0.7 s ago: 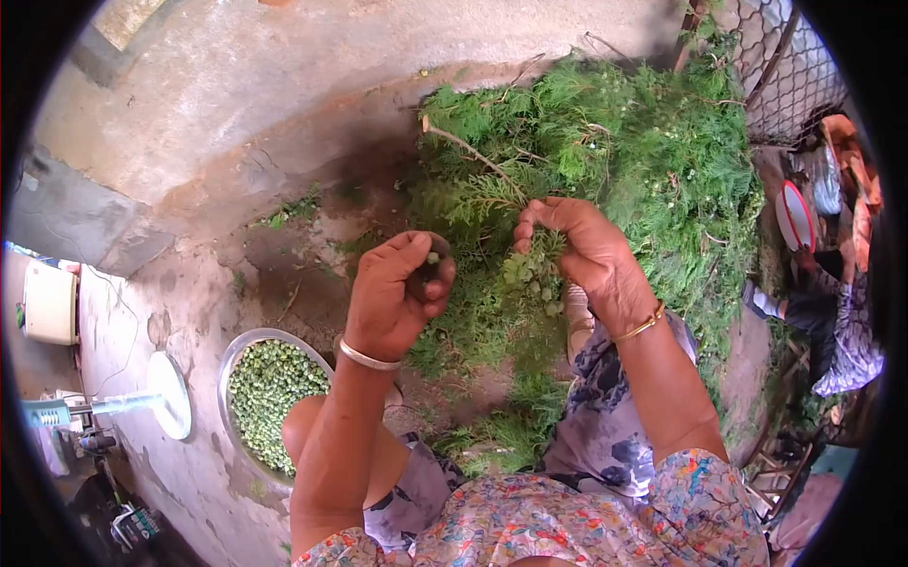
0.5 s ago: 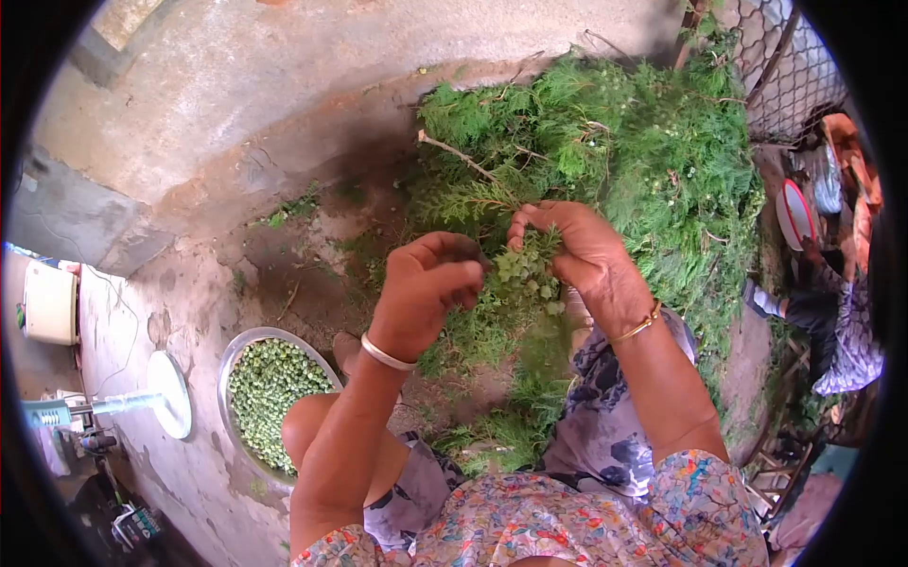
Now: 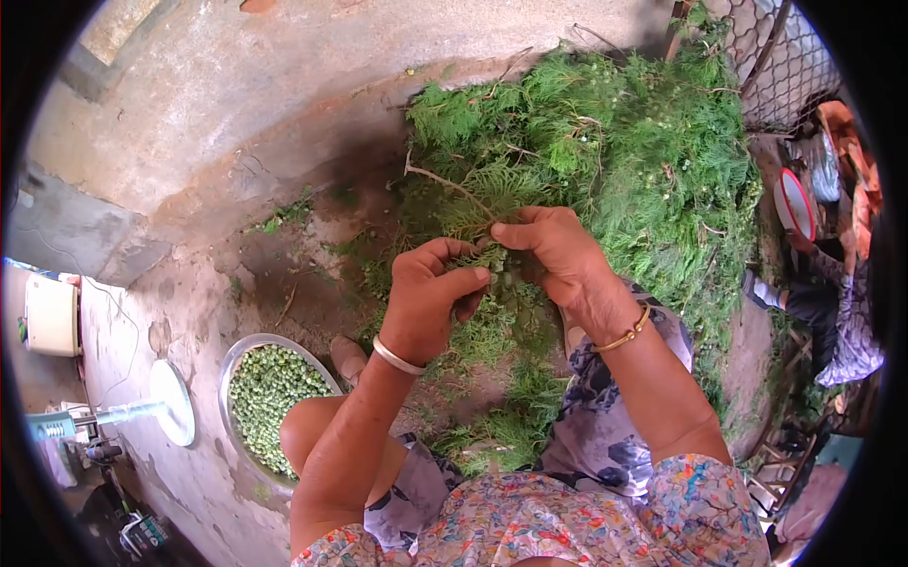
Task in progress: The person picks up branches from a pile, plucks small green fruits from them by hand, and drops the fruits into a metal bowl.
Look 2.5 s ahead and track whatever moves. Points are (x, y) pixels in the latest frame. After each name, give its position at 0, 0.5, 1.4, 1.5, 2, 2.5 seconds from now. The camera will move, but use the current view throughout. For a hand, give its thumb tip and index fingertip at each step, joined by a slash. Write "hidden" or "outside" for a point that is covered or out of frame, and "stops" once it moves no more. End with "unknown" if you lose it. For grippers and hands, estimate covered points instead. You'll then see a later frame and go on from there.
handful of small green fruits: hidden hidden (452, 277) (453, 277) (456, 293) (470, 279)
left hand: (486, 274)/(476, 255) (488, 263)/(479, 258) (426, 248)/(449, 252) (434, 247)/(453, 253) (458, 252)/(464, 265) (460, 262)/(465, 258)
right hand: (500, 219)/(493, 222) (485, 239)/(485, 243) (491, 227)/(496, 223) (478, 235)/(478, 228) (474, 267)/(464, 258) (484, 256)/(478, 241)

